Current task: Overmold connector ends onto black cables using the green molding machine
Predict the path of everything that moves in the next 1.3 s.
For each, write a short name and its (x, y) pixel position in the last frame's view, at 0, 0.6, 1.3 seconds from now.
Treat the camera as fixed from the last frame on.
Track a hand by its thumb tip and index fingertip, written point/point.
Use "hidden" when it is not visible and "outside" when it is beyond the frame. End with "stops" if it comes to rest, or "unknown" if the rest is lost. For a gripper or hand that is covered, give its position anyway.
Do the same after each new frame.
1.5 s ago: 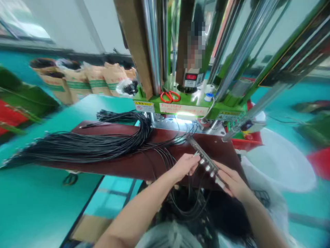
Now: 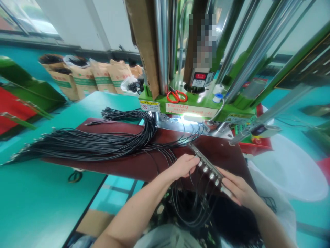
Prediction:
metal fixture bar: (208, 166) (218, 158) (208, 156)
small bunch of black cables with bare metal connectors: (188, 214) (182, 186) (170, 172)
left hand: (200, 158)/(192, 169) (200, 159)/(197, 158) (204, 170)/(207, 168)
right hand: (221, 177)/(213, 167) (231, 172)/(230, 172) (224, 171)/(217, 156)

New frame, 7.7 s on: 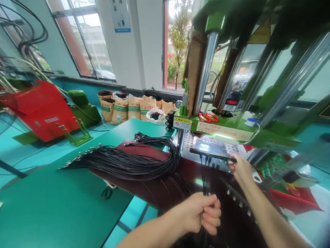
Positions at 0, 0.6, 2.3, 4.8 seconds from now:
metal fixture bar: (238, 198) hidden (247, 200) hidden
metal fixture bar: (212, 155) (209, 165) (234, 177) hidden
small bunch of black cables with bare metal connectors: (178, 187) (178, 187) (217, 234) (207, 177)
small bunch of black cables with overmolded ends: (207, 194) (196, 206) hidden hidden
left hand: (218, 198)/(215, 206) (203, 214)/(195, 223) (224, 221)/(219, 218) unknown
right hand: (232, 154)/(231, 155) (230, 163)/(229, 164) (279, 230)/(266, 221) (223, 150)/(221, 149)

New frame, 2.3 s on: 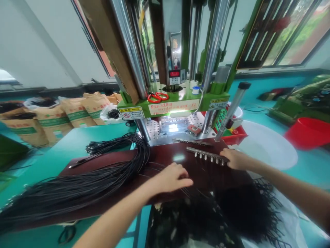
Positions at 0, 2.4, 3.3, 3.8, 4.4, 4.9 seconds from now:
small bunch of black cables with bare metal connectors: (193, 189) (180, 151) (180, 148) stops
right hand: (229, 161)/(222, 160) (186, 122)/(185, 122) (182, 120)/(180, 119) (182, 121)/(179, 122) (181, 120)/(177, 120) (177, 121)/(175, 122)

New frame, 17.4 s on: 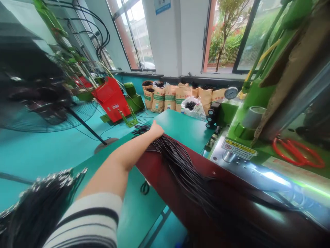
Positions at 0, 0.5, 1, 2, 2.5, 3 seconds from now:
large bundle of black cables: (193, 180) (198, 191) (216, 209) (210, 207) (225, 232) (239, 245)
left hand: (160, 137)/(160, 137) (166, 154)/(177, 146) (223, 239)/(225, 206) outside outside outside

